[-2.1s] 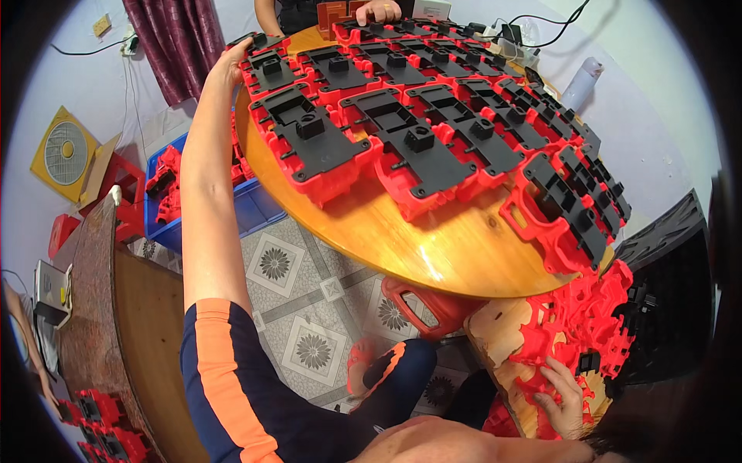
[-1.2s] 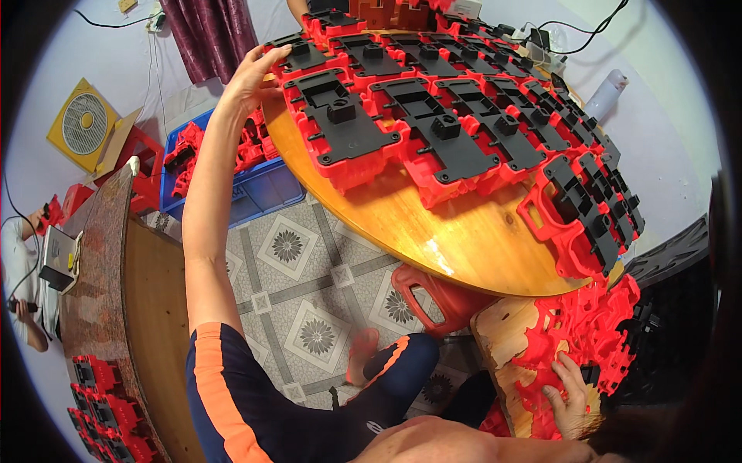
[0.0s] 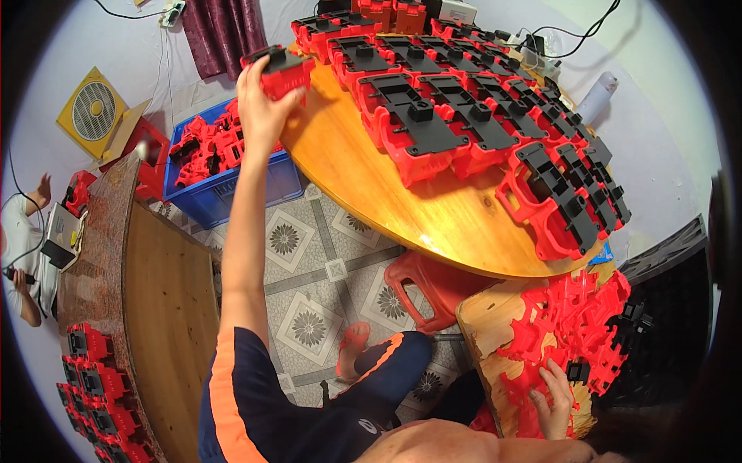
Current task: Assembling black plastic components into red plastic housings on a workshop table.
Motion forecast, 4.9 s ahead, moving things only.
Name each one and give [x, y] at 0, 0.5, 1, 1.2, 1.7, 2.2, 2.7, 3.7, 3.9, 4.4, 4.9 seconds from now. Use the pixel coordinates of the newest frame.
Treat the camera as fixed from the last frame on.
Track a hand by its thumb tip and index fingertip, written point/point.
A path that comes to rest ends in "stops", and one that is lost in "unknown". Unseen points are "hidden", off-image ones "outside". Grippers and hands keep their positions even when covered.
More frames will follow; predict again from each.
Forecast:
red housing with black plate: [279, 73] [309, 58] stops
red plastic housing: hidden hidden [546, 435] [546, 434] [542, 454] [516, 451] [506, 449] [522, 420] [510, 414] [501, 423] [429, 349]
black plastic plate: hidden hidden [602, 408] [602, 408] [602, 408] [588, 408] outside [526, 425] [515, 420] [515, 444] [417, 352]
left hand: [297, 89]/[267, 57] [314, 77]/[276, 55] [502, 439]/[514, 436] [513, 443]/[538, 439] outside/[551, 417] [519, 454]/[521, 413] [524, 448]/[530, 410] [533, 422]/[534, 384] [526, 421]/[527, 374] [482, 461]/[507, 411] [421, 389]/[405, 316]
right hand: [532, 397]/[543, 373] [532, 404]/[541, 384] [569, 453]/[572, 449] [537, 436]/[546, 431] outside [588, 402]/[593, 401] outside [542, 449]/[562, 412] [496, 444]/[527, 411] [513, 457]/[532, 402] [448, 430]/[497, 371]

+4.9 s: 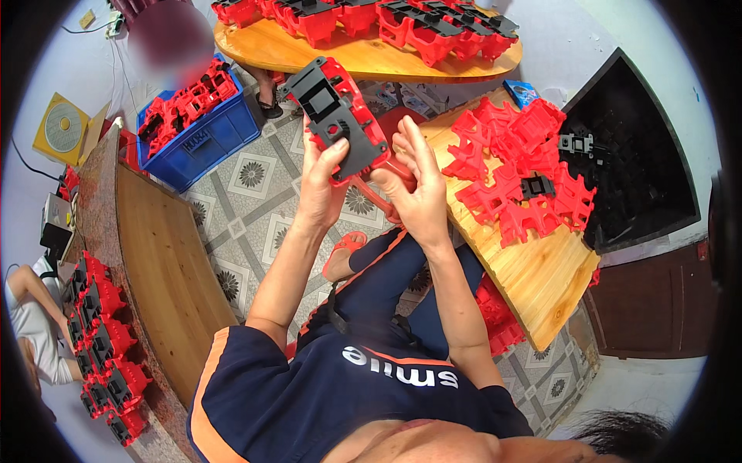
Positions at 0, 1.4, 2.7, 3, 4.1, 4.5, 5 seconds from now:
red plastic housing: [344, 120] [355, 132] [321, 130] [296, 111] hidden hidden hidden
black plastic plate: [333, 119] [375, 133] [326, 133] [283, 118] hidden hidden hidden
red plastic housing: [536, 221] [536, 221] [536, 221] [536, 221] [536, 221] [541, 228] [505, 298]
left hand: [344, 142]/[323, 109] [336, 139]/[336, 109] [307, 142]/[304, 115] [270, 125]/[282, 111] [247, 43]/[237, 42] [538, 251]/[554, 192] [508, 290]/[504, 252]
right hand: [378, 168]/[406, 121] [378, 161]/[383, 137] [364, 156]/[356, 126] [341, 174]/[357, 125] [507, 280]/[514, 271] [554, 238]/[558, 233] [594, 218]/[603, 218]

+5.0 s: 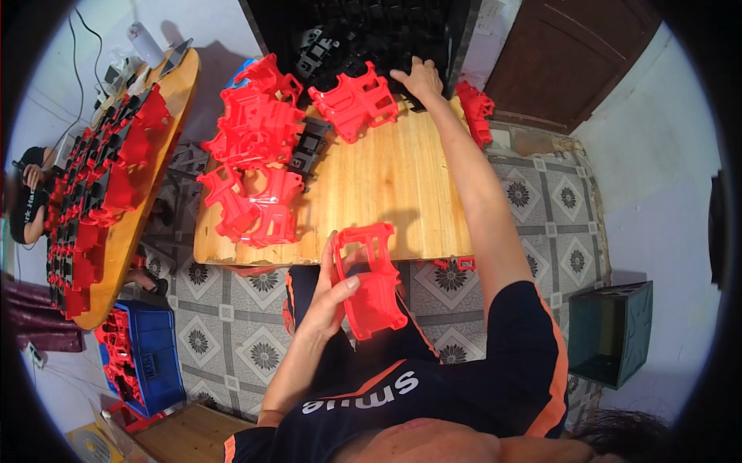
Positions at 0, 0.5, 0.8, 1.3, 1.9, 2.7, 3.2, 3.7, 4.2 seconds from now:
red plastic housing: [370, 281] [328, 302] [315, 303] [307, 287] [296, 304] [240, 301] [101, 331] [84, 310] [93, 323]
black plastic plate: [412, 88] [401, 167] [388, 183] [334, 250] [297, 307] [235, 304] [90, 342] [70, 318] [77, 326]
left hand: [356, 280]/[337, 235] [306, 313]/[295, 263] [293, 314]/[276, 272] [282, 296]/[266, 259] [285, 307]/[257, 259] [218, 308]/[190, 285] [82, 348]/[78, 340] [62, 331]/[67, 329] [83, 348]/[83, 348]
right hand: [402, 77]/[412, 65] [416, 181]/[423, 163] [410, 175]/[421, 164] [358, 269]/[338, 258] [320, 329]/[302, 322] [267, 312]/[257, 267] [268, 297]/[259, 267] [183, 322]/[171, 305] [159, 335]/[139, 309]

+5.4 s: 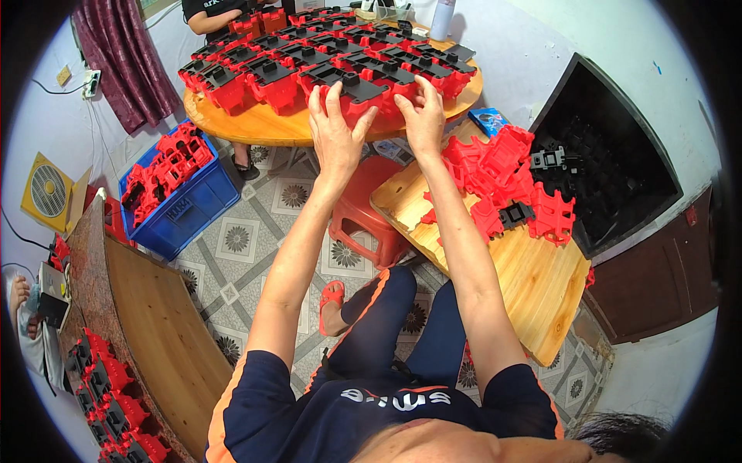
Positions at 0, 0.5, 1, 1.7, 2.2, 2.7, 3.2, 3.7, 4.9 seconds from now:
red plastic housing: [552, 215] [552, 215] [549, 220] [506, 315] [463, 316] [452, 314] [443, 308] [462, 299] [451, 279]
black plastic plate: hidden hidden hidden hidden [580, 205] [535, 288] [527, 283] [508, 292] [464, 276]
left hand: [374, 109]/[338, 82] [364, 98]/[323, 74] [553, 239]/[560, 219] [517, 287]/[521, 300] [460, 291]/[472, 295] [454, 291]/[458, 286] [436, 288]/[446, 282] [460, 296]/[442, 257] [469, 284]/[420, 226]
right hand: [396, 96]/[419, 75] [430, 155]/[454, 128] [560, 239]/[557, 241] [554, 282]/[557, 269] [581, 195]/[586, 186] [549, 292]/[544, 299] [542, 290]/[546, 273] [509, 315]/[518, 303] [466, 310]/[468, 282]

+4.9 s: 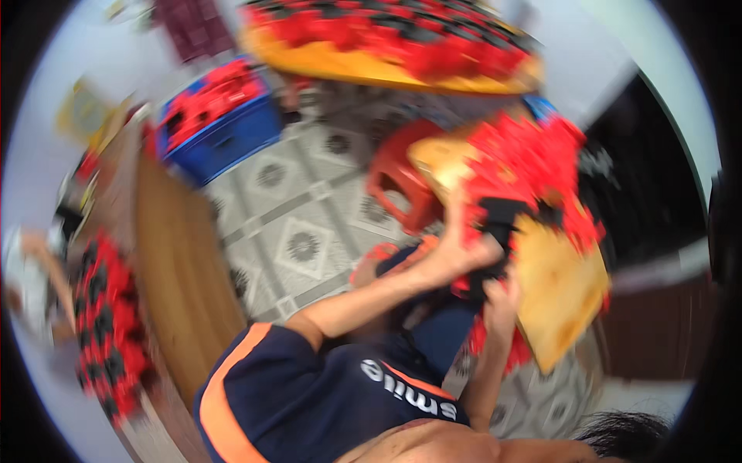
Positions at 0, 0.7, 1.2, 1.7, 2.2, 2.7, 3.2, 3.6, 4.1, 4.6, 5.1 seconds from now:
red plastic housing: [478, 245] [103, 195] hidden hidden hidden hidden hidden hidden hidden [108, 201] [108, 201]
black plastic plate: [492, 243] [97, 187] hidden hidden hidden hidden hidden hidden hidden [99, 195] [99, 195]
red plastic housing: [582, 226] [582, 226] [582, 226] [576, 223] [509, 282] [482, 249] [501, 256] [507, 263] [501, 269] [496, 213] [470, 214]
black plastic plate: [547, 215] [547, 215] [547, 215] [547, 215] [547, 215] [556, 225] [531, 270] [518, 271] [502, 270] [495, 221] [474, 213]
left hand: [496, 249]/[459, 181] [98, 176]/[103, 203] [96, 178]/[93, 183] [547, 295]/[564, 279] [506, 268]/[520, 290] [485, 218]/[494, 238] [507, 234]/[507, 231] [518, 248]/[508, 224] [508, 264]/[505, 228] [493, 209]/[451, 158] [468, 260]/[450, 175]
right hand: [486, 281]/[493, 254] [448, 268]/[446, 255] [460, 275]/[463, 265] [585, 247]/[601, 227] [535, 287]/[542, 265] [544, 223]/[549, 216] [519, 292]/[528, 282] [503, 293]/[509, 282] [526, 244]/[533, 226] [491, 267]/[512, 227] [507, 258]/[512, 205]

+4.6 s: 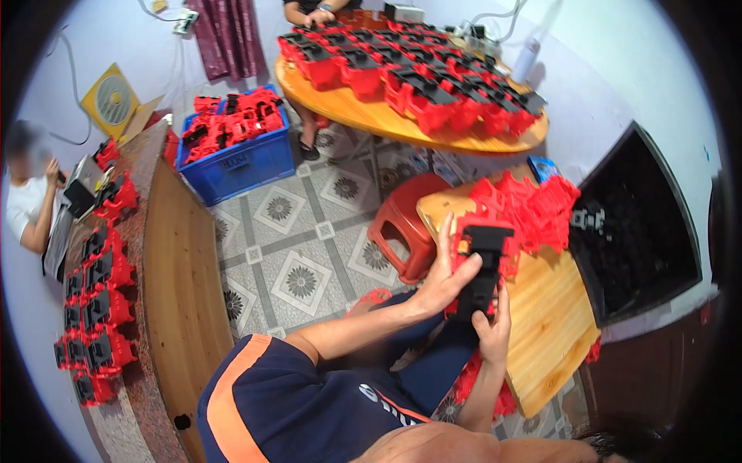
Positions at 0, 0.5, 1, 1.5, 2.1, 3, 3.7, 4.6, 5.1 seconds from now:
red plastic housing: [481, 264] [456, 265] [260, 179] [132, 146] [123, 165] hidden [129, 185] hidden hidden
black plastic plate: [480, 271] [461, 263] [285, 169] [126, 138] [119, 160] hidden [121, 175] hidden hidden
red plastic housing: [500, 248] [500, 248] [500, 248] [500, 248] [500, 248] [500, 248] [513, 262] [506, 387] [509, 338]
left hand: [479, 260]/[444, 211] [453, 305]/[442, 227] [343, 190]/[281, 159] [144, 127]/[134, 144] [126, 152]/[131, 164] unknown
right hand: [474, 313]/[497, 277] [489, 304]/[497, 256] [517, 284]/[515, 237] [440, 280]/[435, 266] [431, 315]/[432, 306] [455, 325]/[462, 312] [506, 277]/[521, 253] [549, 382]/[527, 368] [604, 240]/[620, 226]

